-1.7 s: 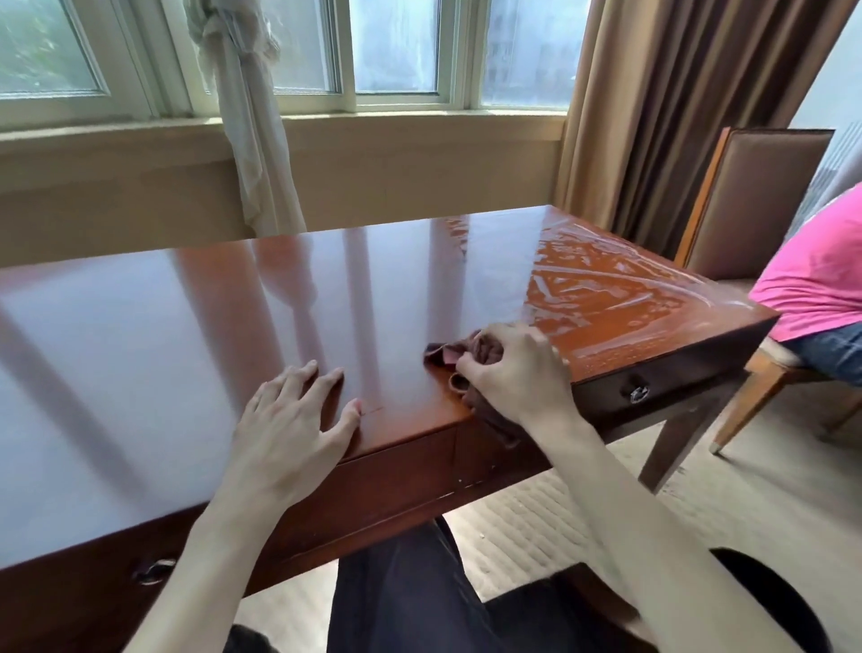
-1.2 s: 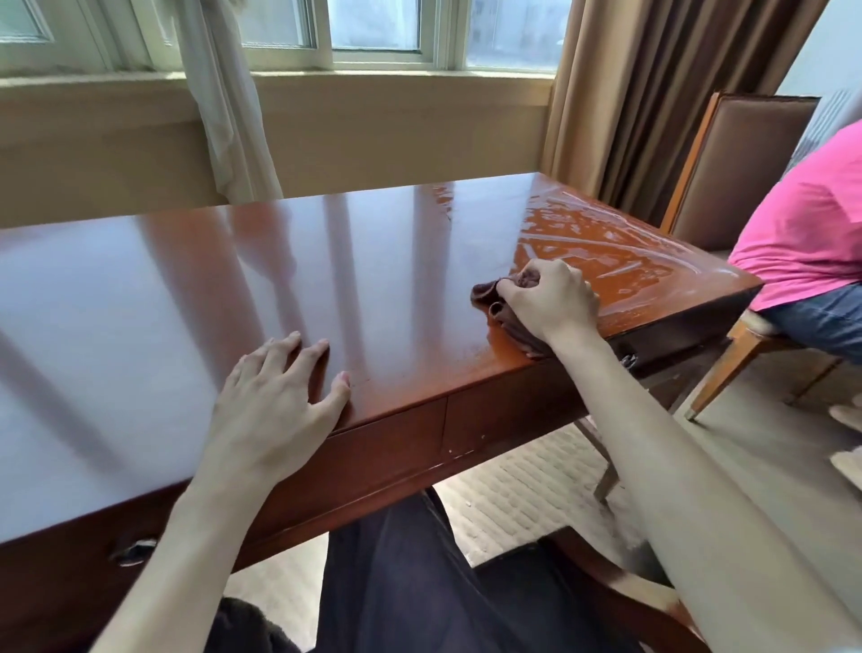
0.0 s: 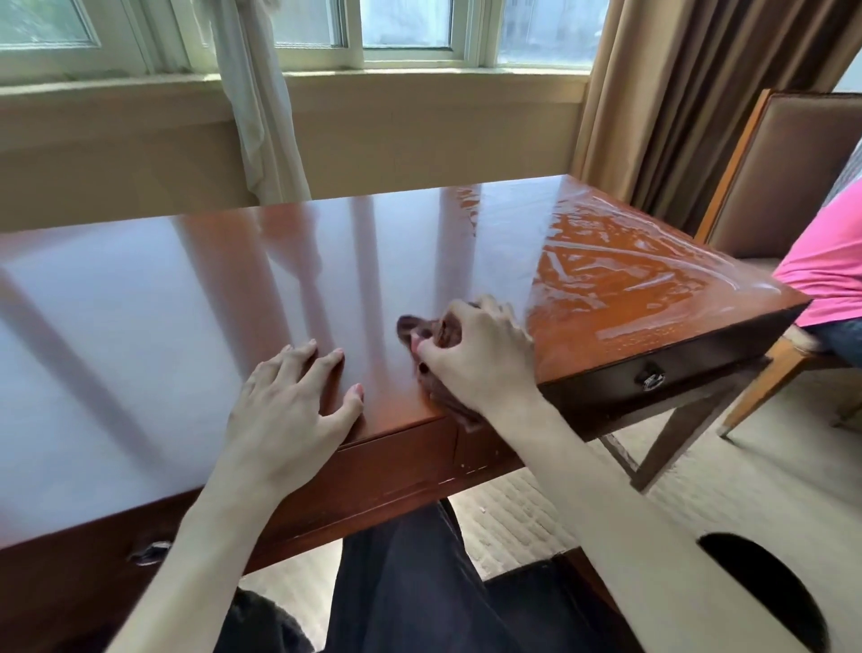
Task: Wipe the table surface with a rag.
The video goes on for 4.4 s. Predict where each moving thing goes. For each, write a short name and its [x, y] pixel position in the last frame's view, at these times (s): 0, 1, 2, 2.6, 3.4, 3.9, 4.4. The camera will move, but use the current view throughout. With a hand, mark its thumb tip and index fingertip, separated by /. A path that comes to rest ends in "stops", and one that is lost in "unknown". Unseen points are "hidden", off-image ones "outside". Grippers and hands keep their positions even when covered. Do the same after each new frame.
brown rag: [439, 357] [486, 286] [469, 304] [451, 220] [443, 250] [442, 188] [448, 273]
left hand: [358, 385]/[339, 347] [397, 308]/[385, 287] [387, 280]/[380, 261] [388, 274]/[382, 257] [390, 230]/[378, 208] [401, 230]/[390, 214] [400, 235]/[387, 223]
right hand: [421, 334]/[444, 331] [468, 269]/[488, 274] [452, 294]/[474, 291] [439, 208]/[457, 211] [430, 236]/[450, 239] [425, 177]/[444, 182] [435, 264]/[451, 265]

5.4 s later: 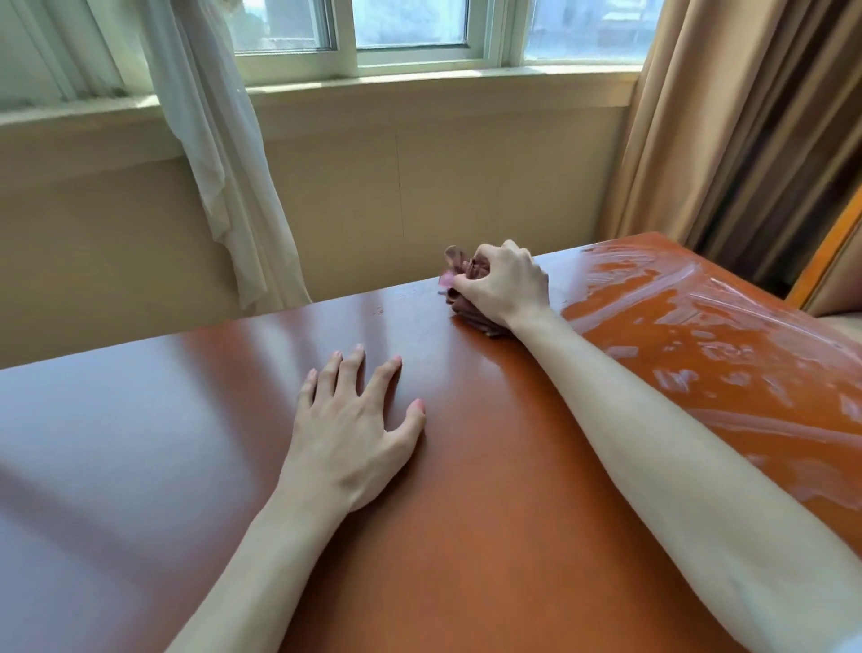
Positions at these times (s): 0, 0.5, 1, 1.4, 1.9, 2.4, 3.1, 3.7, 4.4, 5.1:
brown rag: [470, 289] [532, 517] [485, 278] [494, 361] [497, 436] [473, 284] [391, 430] [402, 376] [472, 289] [517, 577]
left hand: [418, 402]/[397, 352] [413, 406]/[393, 362] [415, 402]/[395, 353] [416, 402]/[396, 357] [410, 403]/[392, 359] [413, 402]/[399, 355] [320, 404]/[308, 365] [323, 400]/[309, 361] [319, 402]/[311, 360] [417, 403]/[403, 369]
right hand: [445, 278]/[473, 279] [502, 507]/[529, 489] [473, 263]/[488, 265] [477, 341]/[502, 344] [477, 418]/[505, 409] [459, 269]/[479, 272] [366, 416]/[398, 404] [386, 359]/[410, 355] [466, 273]/[482, 276] [490, 573]/[520, 540]

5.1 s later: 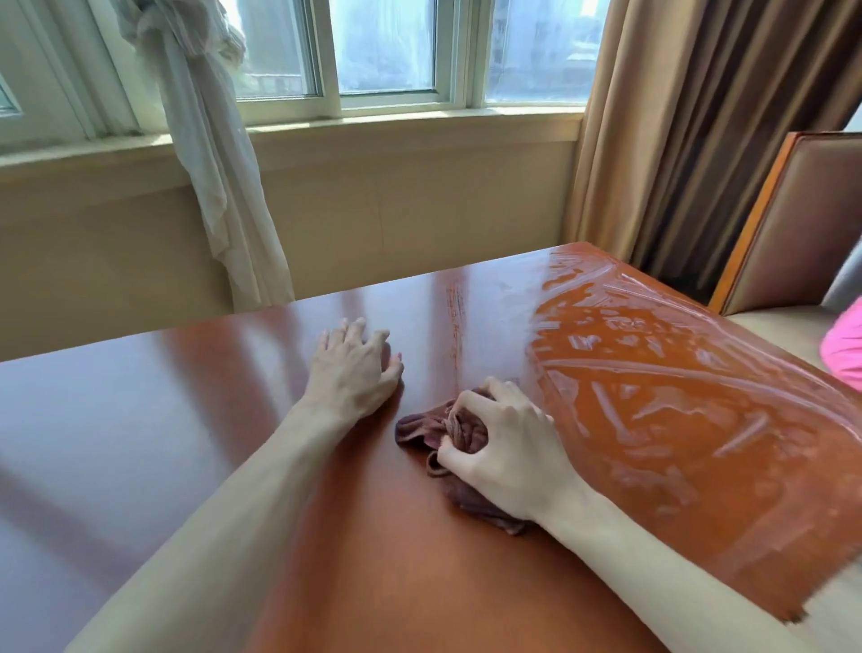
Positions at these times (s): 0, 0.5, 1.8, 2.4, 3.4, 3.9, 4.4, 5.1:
brown rag: [458, 451] [457, 287] [459, 271] [480, 420] [452, 317] [458, 369] [449, 270] [464, 380]
right hand: [439, 445]/[462, 433] [449, 272]/[464, 276] [449, 260]/[461, 262] [461, 412]/[480, 404] [438, 304]/[456, 306] [443, 356]/[460, 352] [438, 258]/[454, 260] [450, 365]/[470, 361]

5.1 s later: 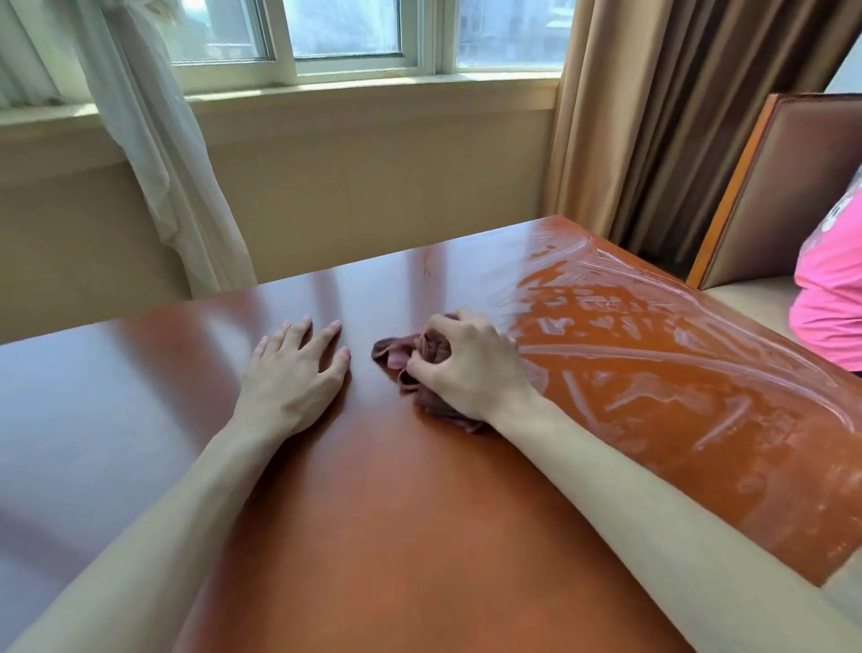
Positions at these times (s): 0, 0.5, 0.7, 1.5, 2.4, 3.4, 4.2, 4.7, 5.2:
brown rag: [423, 374] [433, 243] [431, 282] [453, 648] outside outside [519, 491] [463, 261] [466, 292]
left hand: [344, 351]/[336, 323] [342, 347]/[336, 316] [345, 350]/[338, 320] outside/[403, 650] outside outside [428, 428]/[415, 396] [416, 329]/[400, 299] [417, 332]/[399, 302]
right hand: [406, 359]/[429, 353] [414, 230]/[435, 233] [417, 269]/[437, 269] [430, 644]/[468, 597] [508, 625]/[548, 603] [516, 648]/[541, 599] [503, 462]/[534, 465] [456, 247]/[470, 250] [448, 278]/[466, 279]

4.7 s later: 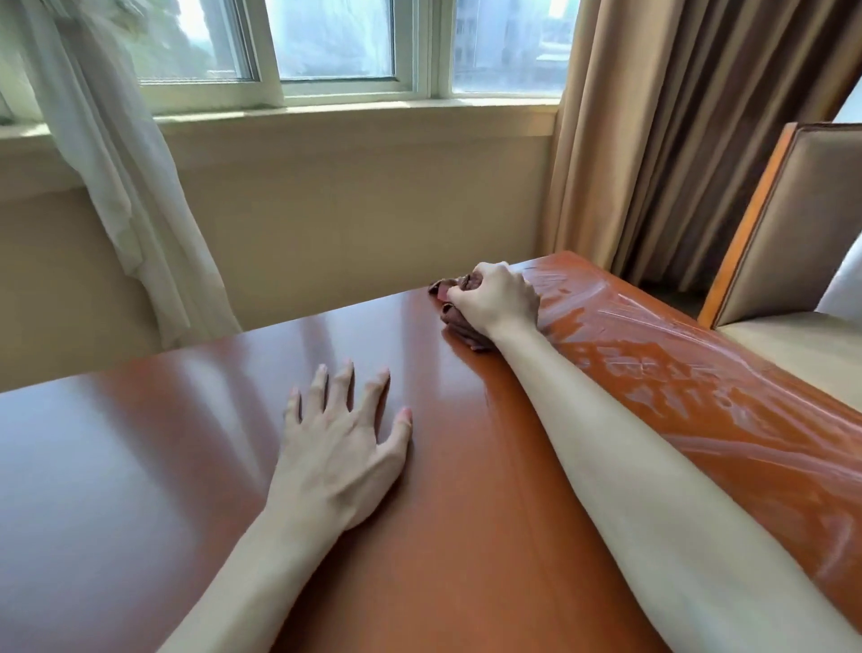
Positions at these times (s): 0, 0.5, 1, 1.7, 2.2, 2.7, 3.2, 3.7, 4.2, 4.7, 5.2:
brown rag: [462, 310] [467, 354] [497, 492] [455, 320] [486, 494] [451, 277] [500, 490] [469, 327] [465, 330] [504, 528] [453, 283]
right hand: [455, 293]/[470, 296] [445, 338]/[467, 337] [455, 464]/[503, 467] [435, 306]/[454, 301] [454, 481]/[507, 471] [430, 265]/[456, 266] [479, 474]/[515, 465] [449, 313]/[475, 315] [447, 315]/[472, 314] [479, 509]/[511, 493] [436, 268]/[459, 268]

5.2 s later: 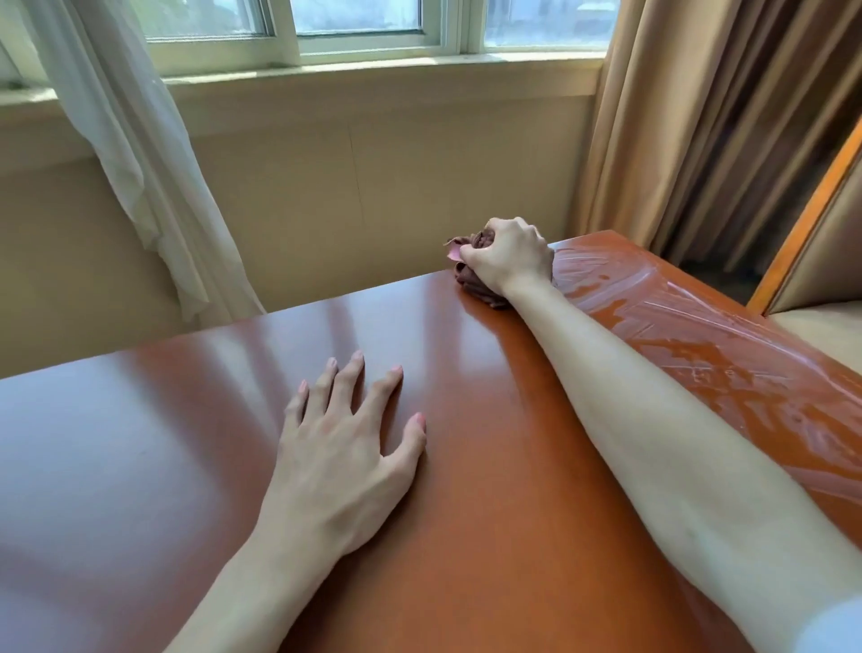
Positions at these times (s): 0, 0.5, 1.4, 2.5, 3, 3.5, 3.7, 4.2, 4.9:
brown rag: [475, 267] [539, 651] [486, 277] [494, 254] [542, 544] outside outside outside outside
left hand: [417, 415]/[398, 356] [414, 423]/[393, 373] [410, 419]/[394, 359] [405, 412]/[398, 353] [426, 428]/[434, 370] outside outside outside outside
right hand: [458, 250]/[483, 250] [509, 643]/[542, 601] [468, 260]/[494, 261] [476, 239]/[499, 239] [519, 528]/[554, 510] outside outside outside outside

